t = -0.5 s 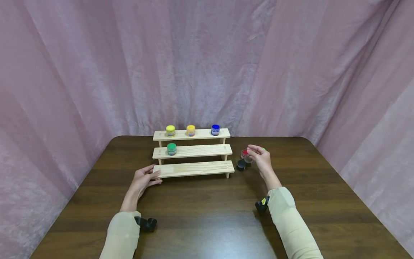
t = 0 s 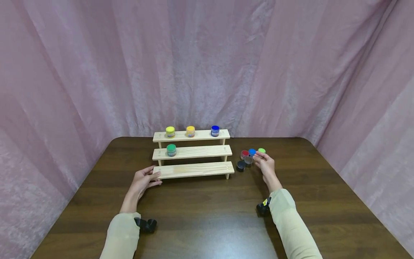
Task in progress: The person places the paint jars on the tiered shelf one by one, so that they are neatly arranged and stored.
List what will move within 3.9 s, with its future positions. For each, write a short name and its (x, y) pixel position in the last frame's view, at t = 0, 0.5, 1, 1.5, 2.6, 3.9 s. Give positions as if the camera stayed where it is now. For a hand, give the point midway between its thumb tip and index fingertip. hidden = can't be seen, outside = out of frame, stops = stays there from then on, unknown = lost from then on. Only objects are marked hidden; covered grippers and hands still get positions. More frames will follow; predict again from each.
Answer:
brown paint jar: (248, 161) (248, 161) (248, 161) (248, 161) (247, 152) (204, 146)
right hand: (252, 154) (248, 158) (247, 160) (246, 160) (245, 151) (202, 144)

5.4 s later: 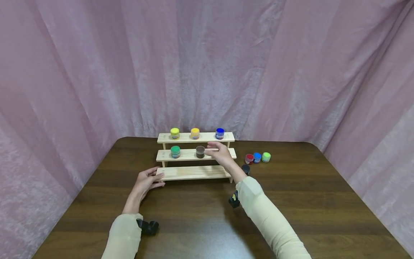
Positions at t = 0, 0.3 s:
right hand: (204, 146) (214, 145)

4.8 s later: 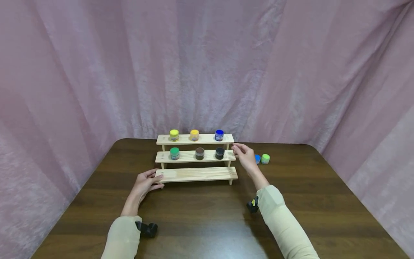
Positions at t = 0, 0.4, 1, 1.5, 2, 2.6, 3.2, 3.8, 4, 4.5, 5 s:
lime green paint jar: (265, 159) (265, 159) (265, 159) (265, 159) (265, 157) (265, 159) (268, 157) (270, 152) (270, 149) (267, 148) (264, 147)
right hand: (232, 145) (257, 145) (270, 152) (268, 154) (265, 157) (263, 158) (267, 156) (269, 151) (268, 148) (266, 147) (262, 146)

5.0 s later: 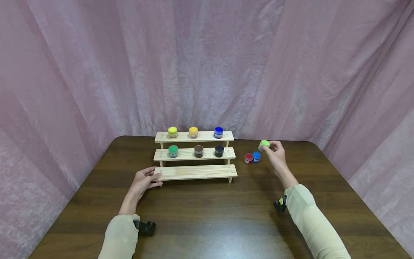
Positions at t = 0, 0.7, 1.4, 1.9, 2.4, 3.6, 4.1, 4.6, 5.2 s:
lime green paint jar: (264, 145) (258, 144) (247, 144) (241, 144) (235, 146) (216, 153) (208, 155) (198, 157) (188, 155)
right hand: (262, 144) (256, 143) (245, 143) (239, 142) (233, 144) (213, 153) (206, 154) (196, 156) (186, 153)

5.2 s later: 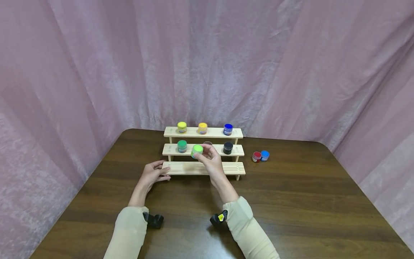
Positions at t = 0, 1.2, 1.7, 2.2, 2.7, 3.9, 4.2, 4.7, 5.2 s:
lime green paint jar: (197, 151) (184, 164) stops
right hand: (195, 150) (182, 162) (181, 161) (184, 161) (200, 159) (262, 152) (268, 153) stops

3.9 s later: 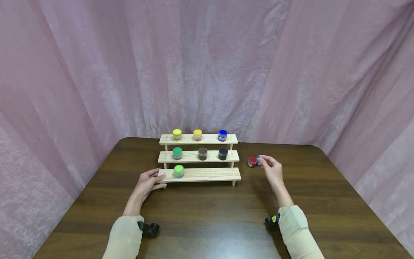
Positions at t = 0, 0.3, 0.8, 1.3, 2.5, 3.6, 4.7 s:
light blue paint jar: (259, 160) (259, 160) (259, 160) (259, 160) (260, 160) (265, 158) (263, 151)
right hand: (257, 157) (263, 157) (265, 158) (263, 160) (258, 158) (263, 156) (260, 148)

